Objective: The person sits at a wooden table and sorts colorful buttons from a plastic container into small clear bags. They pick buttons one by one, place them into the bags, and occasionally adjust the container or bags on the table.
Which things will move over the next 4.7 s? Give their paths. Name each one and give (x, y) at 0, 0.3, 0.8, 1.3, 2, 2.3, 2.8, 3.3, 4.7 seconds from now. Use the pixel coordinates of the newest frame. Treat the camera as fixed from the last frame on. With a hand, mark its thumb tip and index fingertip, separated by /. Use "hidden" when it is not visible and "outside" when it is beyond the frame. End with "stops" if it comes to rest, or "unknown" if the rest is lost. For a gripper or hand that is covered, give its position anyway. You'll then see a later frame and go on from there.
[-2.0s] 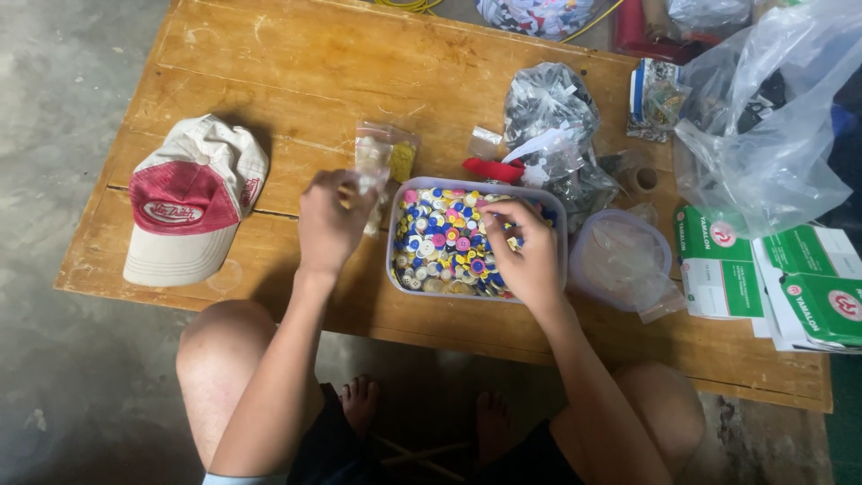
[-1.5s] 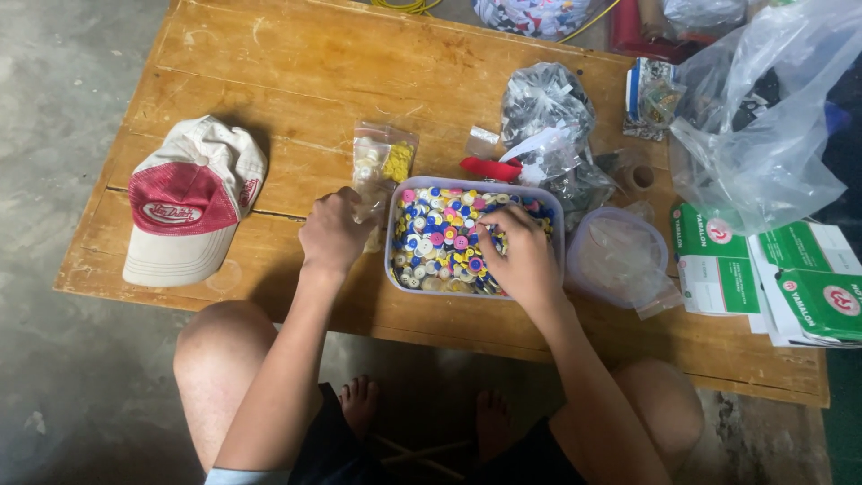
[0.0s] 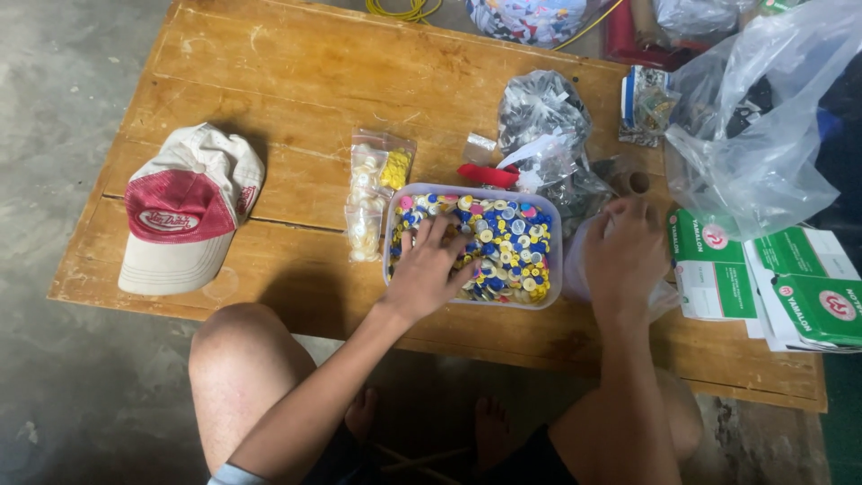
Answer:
small clear zip bag: (609, 226) (500, 223) (465, 232) (458, 235) (458, 225) (461, 232) (458, 224) (465, 231) (454, 223)
left hand: (479, 267)/(471, 244) (486, 242)/(484, 210) (468, 225)/(469, 225) (463, 221)/(465, 228) (458, 217)/(462, 225) (465, 220)/(461, 234) (467, 219)/(465, 230) (472, 230)/(471, 224) (451, 217)/(453, 200)
right hand: (607, 220)/(612, 217) (517, 217)/(521, 205) (475, 225)/(479, 204) (467, 234)/(463, 217) (464, 238)/(468, 223) (460, 242)/(457, 235) (466, 234)/(471, 222) (477, 239)/(471, 232) (484, 229)/(485, 216)

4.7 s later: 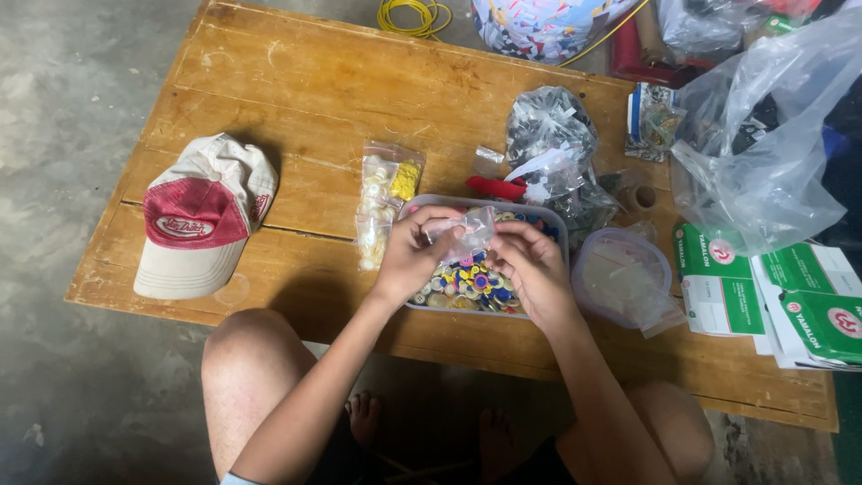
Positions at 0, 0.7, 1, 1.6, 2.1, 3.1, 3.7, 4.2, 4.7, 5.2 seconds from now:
small clear zip bag: (462, 234) (454, 227) (470, 245) (473, 256) (475, 259) (478, 248) (480, 245) (476, 236) (465, 232) (468, 244)
left hand: (459, 229)/(462, 212) (457, 219)/(448, 189) (459, 216)/(480, 226) (480, 244)/(489, 236) (477, 249)/(484, 263) (469, 255)/(484, 243) (462, 247)/(477, 248) (461, 231)/(470, 228) (455, 217)/(461, 223) (477, 262)/(479, 231)
right hand: (491, 241)/(492, 228) (492, 240)/(493, 222) (493, 240)/(491, 229) (482, 250)/(474, 243) (480, 264)/(474, 258) (499, 248)/(498, 237) (501, 237)/(497, 231) (508, 227)/(499, 222) (497, 238)/(497, 218) (485, 244)/(479, 230)

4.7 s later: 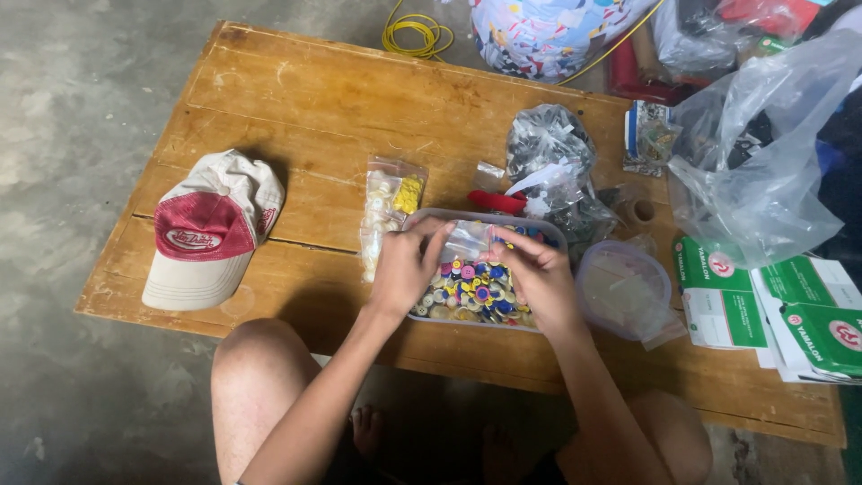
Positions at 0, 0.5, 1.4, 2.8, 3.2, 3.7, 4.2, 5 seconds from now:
small clear zip bag: (466, 242) (469, 254) (419, 228) (446, 252) (458, 248) (459, 255) (453, 270) (459, 270)
pink button: (467, 272) (469, 269) (471, 264) (472, 250) (493, 234) (480, 243) (462, 269) (462, 270)
left hand: (456, 227)/(462, 233) (478, 272)/(480, 241) (453, 204)/(441, 217) (476, 244)/(479, 241) (491, 253)/(484, 233) (492, 264)/(484, 243) (480, 288)/(467, 293) (487, 283)/(477, 296)
right hand: (497, 248)/(497, 229) (486, 254)/(479, 241) (468, 274)/(461, 262) (481, 251)/(484, 240) (493, 237)/(497, 228) (485, 247)/(485, 236) (470, 272)/(461, 266) (469, 266)/(467, 263)

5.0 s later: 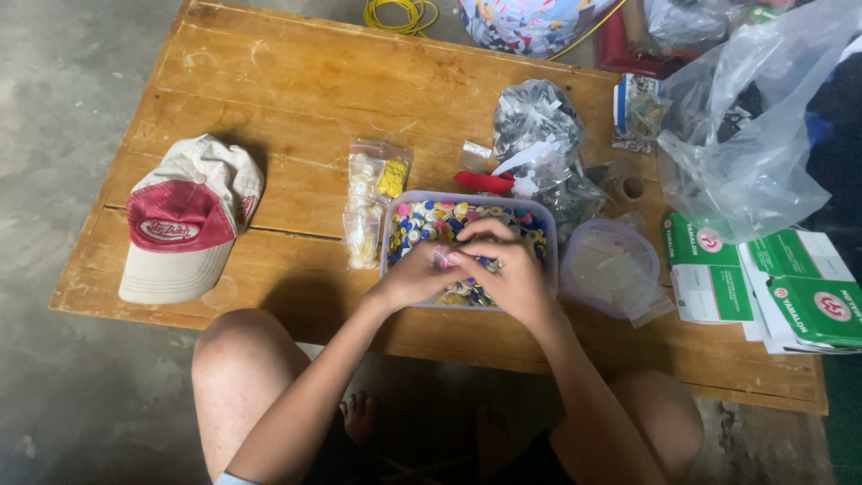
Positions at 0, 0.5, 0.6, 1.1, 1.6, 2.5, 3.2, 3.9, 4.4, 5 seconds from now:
small clear zip bag: (443, 259) (449, 257) (449, 255) (456, 248) (452, 248) (416, 234) (422, 230) (422, 237) (429, 245) (424, 236)
pink button: (446, 259) (450, 262) (449, 259) hidden hidden (416, 259) hidden hidden hidden hidden
left hand: (473, 271)/(463, 285) (477, 266)/(477, 266) (476, 261)/(472, 261) (473, 261)/(455, 224) (469, 259)/(460, 230) (406, 203)/(434, 210) (454, 237)/(435, 226) (425, 246)/(427, 228) (429, 259)/(439, 244) (449, 236)/(448, 225)
right hand: (453, 254)/(451, 252) (456, 252)/(459, 252) (457, 248)/(459, 250) (458, 238)/(464, 248) (462, 233)/(453, 233) (483, 251)/(472, 240) (489, 268)/(483, 262) (450, 241)/(439, 226) (450, 249)/(445, 242) (461, 241)/(459, 234)

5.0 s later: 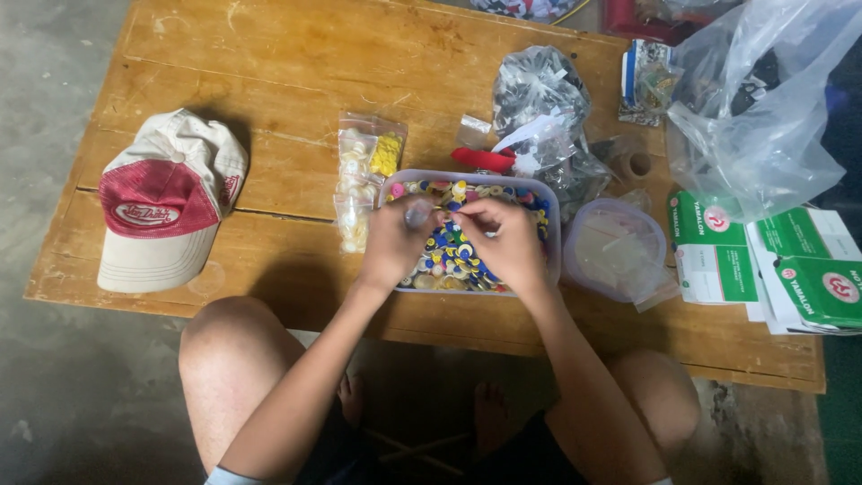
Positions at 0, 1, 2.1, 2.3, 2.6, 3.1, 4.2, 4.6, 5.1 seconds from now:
small clear zip bag: (419, 214) (416, 209) (431, 233) (431, 235) (434, 234) (449, 219) (424, 218) stops
pink button: hidden (455, 207) (441, 231) (441, 234) (433, 236) (446, 229) hidden hidden hidden
left hand: (445, 214)/(444, 202) (451, 213)/(448, 199) (465, 245)/(461, 246) (461, 248)/(461, 250) (458, 245)/(464, 235) (476, 237)/(470, 225) (418, 237)/(421, 204) (429, 235)/(430, 214) (422, 230)/(415, 206)
right hand: (458, 219)/(456, 211) (462, 209)/(463, 196) (450, 232)/(444, 222) (450, 229)/(444, 221) (437, 245)/(435, 234) (455, 221)/(455, 218) (463, 266)/(460, 264) (443, 258)/(435, 254) (432, 280)/(435, 271)

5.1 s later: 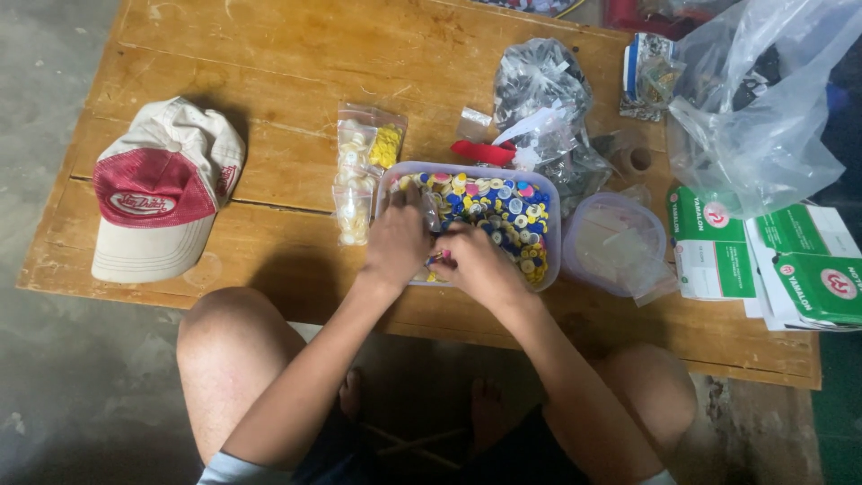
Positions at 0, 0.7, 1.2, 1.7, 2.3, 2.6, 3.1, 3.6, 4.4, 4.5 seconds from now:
small clear zip bag: (427, 212) (437, 218) (433, 212) (437, 216) (433, 222) (431, 222) (419, 209) (418, 204) (416, 198) (414, 197)
pink button: (471, 190) (471, 190) (471, 190) (471, 190) (471, 190) (476, 187) (473, 206) (464, 210) (466, 208) (475, 202)
left hand: (424, 223)/(417, 199) (428, 235)/(422, 190) (425, 228)/(420, 192) (433, 231)/(426, 195) (423, 238)/(422, 213) (415, 226)/(438, 208) (448, 204)/(454, 195) (450, 210)/(451, 202) (457, 203)/(450, 186) (453, 195)/(445, 181)
right hand: (434, 273)/(437, 264) (440, 266)/(446, 260) (473, 222)/(476, 218) (479, 194)/(476, 192) (468, 196)/(469, 189) (471, 197)/(469, 193) (471, 207)/(468, 196) (466, 214)/(469, 199) (472, 206)/(467, 201) (479, 202)/(475, 197)

